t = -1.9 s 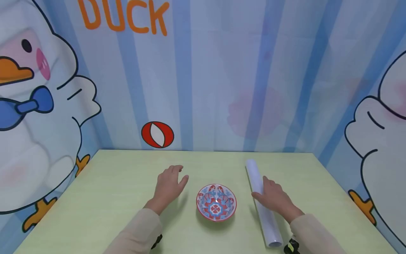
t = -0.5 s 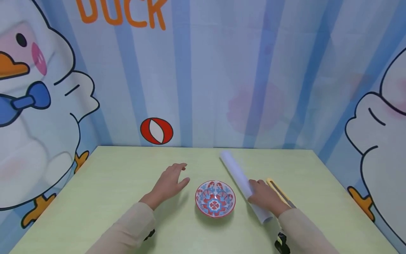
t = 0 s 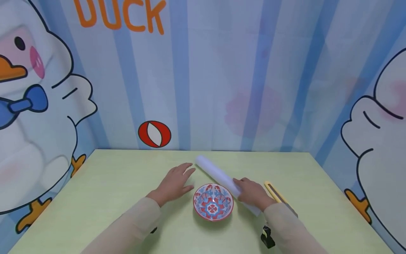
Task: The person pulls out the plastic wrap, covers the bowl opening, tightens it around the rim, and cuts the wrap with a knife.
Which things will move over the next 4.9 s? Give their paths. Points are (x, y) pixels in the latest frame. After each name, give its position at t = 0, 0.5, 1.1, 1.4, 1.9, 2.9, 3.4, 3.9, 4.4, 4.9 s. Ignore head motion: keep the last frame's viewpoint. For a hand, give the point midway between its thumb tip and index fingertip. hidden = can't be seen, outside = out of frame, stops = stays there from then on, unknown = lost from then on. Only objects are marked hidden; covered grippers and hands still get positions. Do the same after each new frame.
roll of clear plastic wrap: (226, 183) (215, 184) stops
left hand: (195, 175) (196, 175) (193, 177) (193, 175) (190, 175) (191, 174) (190, 174) (190, 170) (186, 173) (182, 173)
right hand: (234, 184) (226, 181) (227, 178) (229, 178) (227, 177) (228, 174) (228, 172) (232, 174) (233, 173) (240, 175)

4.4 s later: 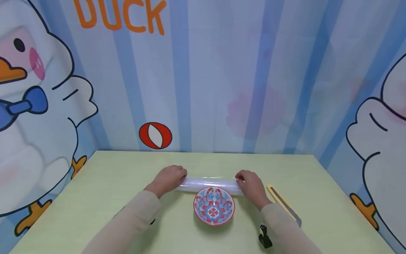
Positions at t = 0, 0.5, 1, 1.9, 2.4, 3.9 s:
left hand: (186, 175) (183, 175) (180, 170) (177, 167) (176, 164) (176, 149)
right hand: (234, 175) (241, 177) (242, 174) (243, 168) (243, 165) (247, 152)

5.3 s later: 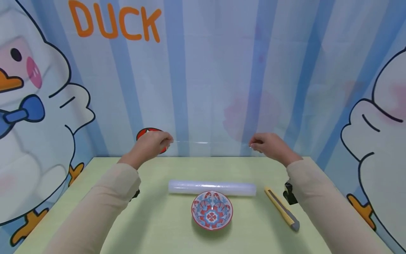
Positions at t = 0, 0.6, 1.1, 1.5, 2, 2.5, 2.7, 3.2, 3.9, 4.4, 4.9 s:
left hand: (174, 142) (172, 155) (169, 167) (166, 178) (166, 203) (168, 227) (168, 233) (170, 234) (175, 223) (180, 214) (188, 207)
right hand: (246, 145) (249, 157) (252, 169) (252, 181) (252, 198) (252, 219) (253, 224) (249, 230) (245, 220) (243, 213) (237, 206)

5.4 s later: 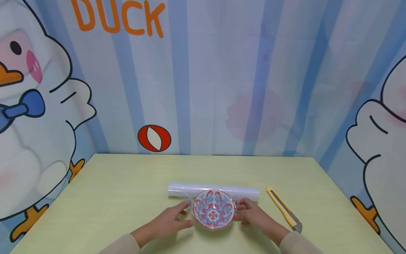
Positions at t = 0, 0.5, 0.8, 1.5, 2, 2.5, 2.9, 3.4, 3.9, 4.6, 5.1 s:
left hand: (194, 204) (198, 200) (199, 208) (199, 208) (195, 197) (193, 199) (191, 200) (200, 204) (203, 208) (207, 202) (207, 201)
right hand: (232, 204) (229, 205) (227, 207) (227, 204) (228, 196) (227, 200) (234, 199) (229, 200) (226, 200) (242, 184) (237, 188)

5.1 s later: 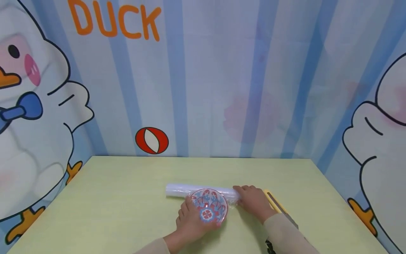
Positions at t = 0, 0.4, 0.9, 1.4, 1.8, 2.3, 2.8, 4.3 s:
roll of clear plastic wrap: (211, 192) (216, 194) (216, 200) (216, 205) (219, 209) (221, 213) stops
red and blue patterned bowl: (208, 207) (208, 208) (204, 209) (201, 210) stops
left hand: (204, 203) (202, 204) (195, 203) (191, 204) (199, 205) (198, 205) (192, 203) (193, 203)
right hand: (234, 190) (238, 197) (237, 209) (235, 222) (234, 227) (233, 227) (219, 201) (223, 200)

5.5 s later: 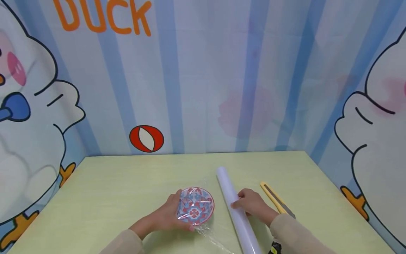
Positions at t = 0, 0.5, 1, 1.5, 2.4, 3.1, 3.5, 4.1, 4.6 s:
yellow and gray utility knife: (278, 200) (278, 200) (278, 200) (275, 201) (257, 186) (247, 191) (252, 194) (255, 198) (258, 202)
right hand: (232, 196) (234, 196) (273, 191) (276, 206) (249, 187) (241, 189) (245, 191) (247, 188) (250, 190)

